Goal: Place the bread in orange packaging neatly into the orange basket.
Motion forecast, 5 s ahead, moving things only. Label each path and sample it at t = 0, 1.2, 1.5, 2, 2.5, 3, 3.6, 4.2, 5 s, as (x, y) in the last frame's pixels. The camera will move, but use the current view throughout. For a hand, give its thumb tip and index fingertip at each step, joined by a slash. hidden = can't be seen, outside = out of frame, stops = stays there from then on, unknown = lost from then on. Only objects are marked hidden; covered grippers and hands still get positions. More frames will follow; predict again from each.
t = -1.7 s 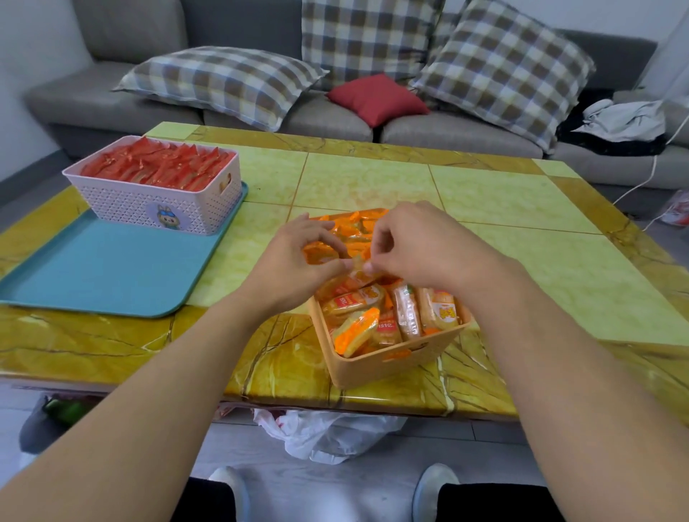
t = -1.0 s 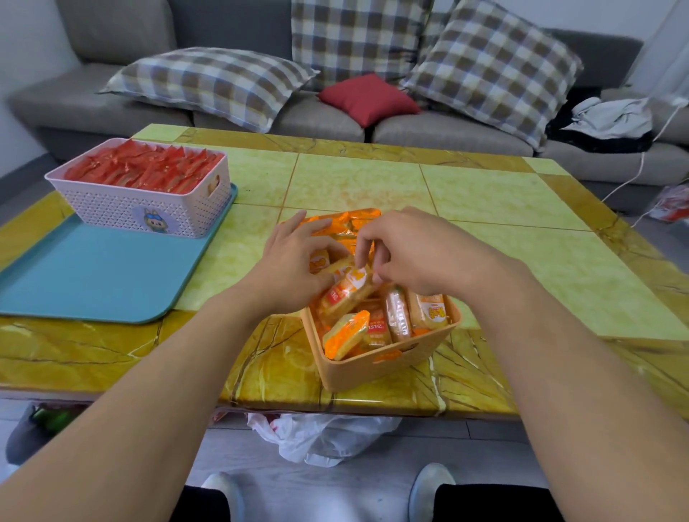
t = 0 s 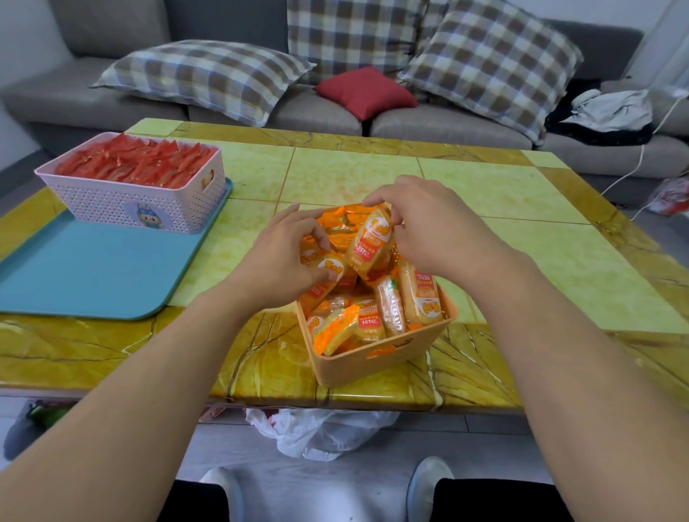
orange-wrapped bread packet: (370, 241) (343, 264) (343, 264) (343, 264) (343, 264) (343, 264) (343, 264) (343, 264) hidden
orange-wrapped bread packet: (322, 282) (318, 271) (317, 266) (315, 267) (310, 267) (305, 267) (308, 273) stops
orange-wrapped bread packet: (332, 309) (332, 309) (332, 309) (320, 303) (322, 305) (332, 287) (347, 232) (345, 220) (344, 261)
left hand: (337, 276)/(328, 248) (338, 242)/(319, 213) (337, 253)/(329, 223) (334, 259)/(323, 231) (329, 259)/(318, 233) (322, 261)/(313, 234) (324, 280)/(325, 231) (331, 237)/(332, 235) (321, 268)/(330, 225)
right hand: (400, 225)/(362, 196) (384, 242)/(369, 241) (392, 234)/(369, 237) (341, 314)/(339, 303) (329, 305)/(335, 282) (342, 282)/(327, 267) (355, 197)/(346, 176) (372, 145)/(364, 187) (345, 266)/(336, 244)

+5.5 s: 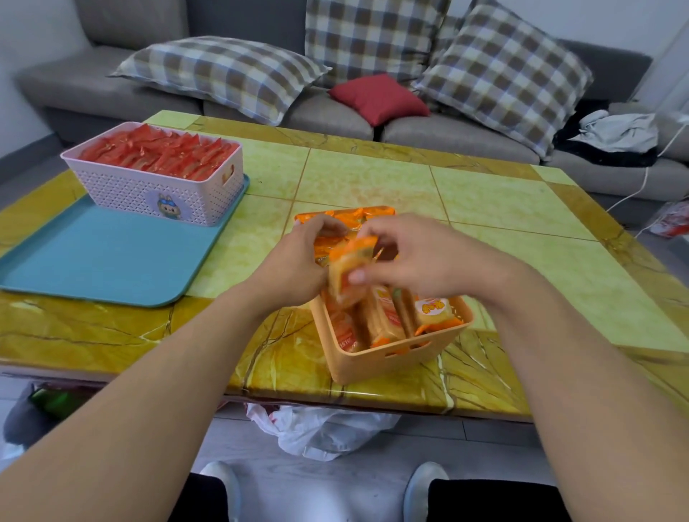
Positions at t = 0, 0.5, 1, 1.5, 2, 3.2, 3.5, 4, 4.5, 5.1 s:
orange-wrapped bread packet: (350, 270) (350, 234) (351, 238) (315, 202) (315, 208) (347, 234) (363, 257) (341, 288) (343, 284) (351, 308)
orange-wrapped bread packet: (346, 330) (346, 330) (347, 325) (349, 320) (342, 307) (343, 310) (343, 310) hidden hidden hidden
orange-wrapped bread packet: (384, 316) (384, 316) (384, 316) (384, 316) (384, 316) (384, 316) (384, 316) (384, 316) (398, 274) (411, 233)
left hand: (348, 267)/(347, 226) (356, 246)/(348, 252) (349, 242)/(345, 245) (323, 210)/(324, 214) (327, 214)/(317, 211) (350, 231)/(347, 223) (362, 276)/(348, 261) (356, 290)/(333, 265) (353, 268)/(333, 252) (361, 311)/(346, 270)
right hand: (349, 278)/(352, 263) (355, 281)/(375, 261) (351, 322)/(347, 301) (333, 318)/(353, 295) (348, 284)/(336, 278) (352, 267)/(366, 237) (364, 245)/(376, 209) (397, 286)/(402, 253) (346, 335)/(358, 299) (409, 246)/(425, 228)

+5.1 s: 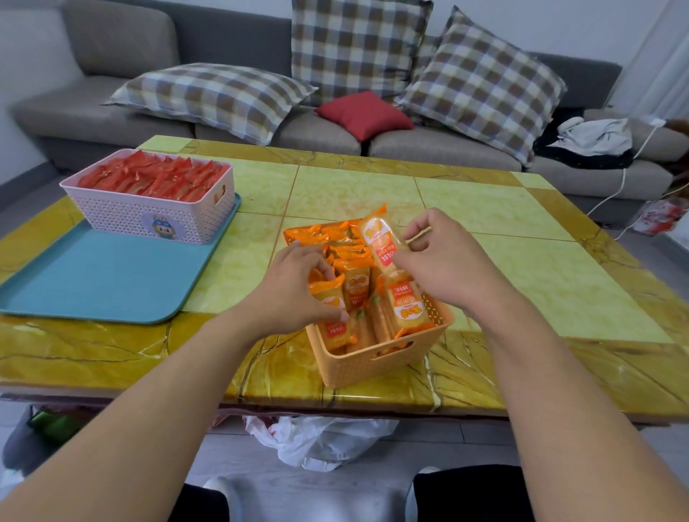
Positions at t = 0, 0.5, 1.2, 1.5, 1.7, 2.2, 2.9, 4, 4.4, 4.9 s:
orange plastic basket: (372, 327) (372, 327) (372, 327) (366, 314) stops
orange-wrapped bread packet: (334, 312) (333, 317) (339, 281) (339, 281) (339, 281) (339, 281) hidden hidden hidden hidden
orange-wrapped bread packet: (382, 242) (358, 292) (342, 324) (337, 309) (338, 306) (339, 301) (343, 310) stops
orange-wrapped bread packet: (406, 302) (408, 304) (411, 305) (407, 301) (412, 254) (362, 243) stops
orange-wrapped bread packet: (380, 320) (380, 320) (380, 320) (380, 320) (380, 320) (380, 320) hidden hidden hidden (367, 311)
orange-wrapped bread packet: hidden hidden hidden hidden (407, 306) (407, 306) hidden hidden hidden (387, 319)
left hand: (348, 317)/(333, 279) (341, 323)/(333, 258) (361, 328)/(360, 256) (348, 313)/(347, 242) (349, 318)/(343, 234) (355, 320)/(331, 218) (357, 318)/(354, 230) (353, 327)/(350, 234) stops
right hand: (389, 254)/(402, 237) (357, 308)/(352, 271) (390, 293)/(423, 279) (380, 310)/(421, 304) (387, 270)/(409, 256) (362, 232)/(358, 225) (351, 309)/(368, 288) (352, 307)/(362, 293) (359, 304)/(363, 294) (365, 303)/(378, 302)

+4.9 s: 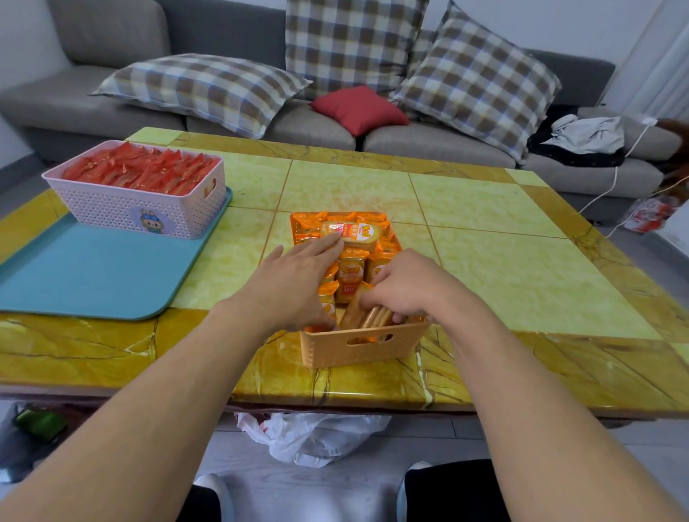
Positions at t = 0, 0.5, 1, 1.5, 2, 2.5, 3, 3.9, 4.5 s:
orange-wrapped bread packet: (357, 308) (373, 290) (371, 286) (368, 293) (365, 287) (353, 293) (353, 293) hidden hidden
orange-wrapped bread packet: (379, 315) (395, 301) (395, 296) (406, 294) (394, 290) (371, 308) (371, 255) (362, 293) (360, 299)
left hand: (346, 324)/(344, 230) (355, 325)/(357, 233) (363, 298)/(353, 293) (362, 300)/(355, 293) (341, 322)/(337, 227) (333, 322)/(340, 235) (369, 263)/(359, 261) (333, 287)/(327, 216) (352, 286)/(332, 226)
right hand: (356, 300)/(370, 299) (364, 267)/(386, 263) (370, 225)/(387, 268) (366, 274)/(376, 258) (357, 284)/(383, 267) (343, 282)/(363, 265) (388, 197)/(378, 233) (363, 294)/(358, 271) (377, 303)/(380, 291)

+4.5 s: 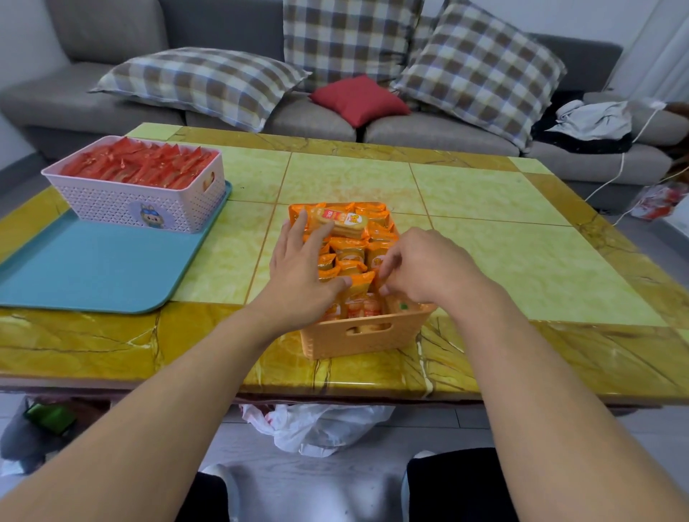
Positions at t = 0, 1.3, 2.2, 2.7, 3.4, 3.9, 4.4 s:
orange-wrapped bread packet: (368, 308) (354, 305) (368, 307) stops
orange-wrapped bread packet: (402, 303) hidden (402, 304) (404, 288) (337, 257) (343, 271) (341, 271)
left hand: (352, 276)/(331, 217) (341, 275)/(333, 220) (378, 288)/(342, 214) (375, 298)/(342, 217) (314, 270)/(344, 235) (354, 286)/(351, 252) (346, 287)/(345, 253)
right hand: (377, 292)/(379, 281) (373, 317)/(375, 308) (393, 283)/(389, 265) (395, 304)/(406, 270) (403, 284)/(396, 268) (400, 299)/(396, 298) (396, 307)/(391, 305)

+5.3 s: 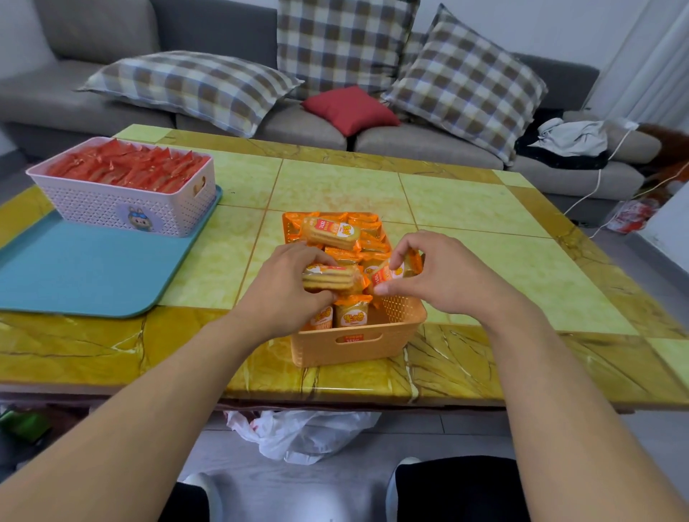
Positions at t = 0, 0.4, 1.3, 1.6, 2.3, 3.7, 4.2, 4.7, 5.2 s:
orange-wrapped bread packet: (331, 232) (331, 232) (331, 232) (331, 232) (331, 232) (400, 226) (391, 300) (389, 300) (385, 303)
orange-wrapped bread packet: (334, 279) (333, 277) (347, 261) (355, 276) (388, 292) (376, 270) (376, 270) (376, 270) hidden
left hand: (336, 292)/(335, 261) (333, 289)/(335, 260) (354, 287)/(343, 225) (349, 258)/(321, 204) (365, 314)/(342, 222) (370, 300)/(334, 223) (364, 309)/(335, 234) (365, 307)/(335, 239) (354, 322)/(326, 230)
right hand: (378, 286)/(392, 271) (387, 278)/(373, 248) (360, 255)/(374, 242) (360, 282)/(380, 271) (387, 300)/(393, 275) (410, 232)/(417, 201) (394, 309)/(389, 283) (379, 319)/(383, 281) (369, 308)/(382, 284)

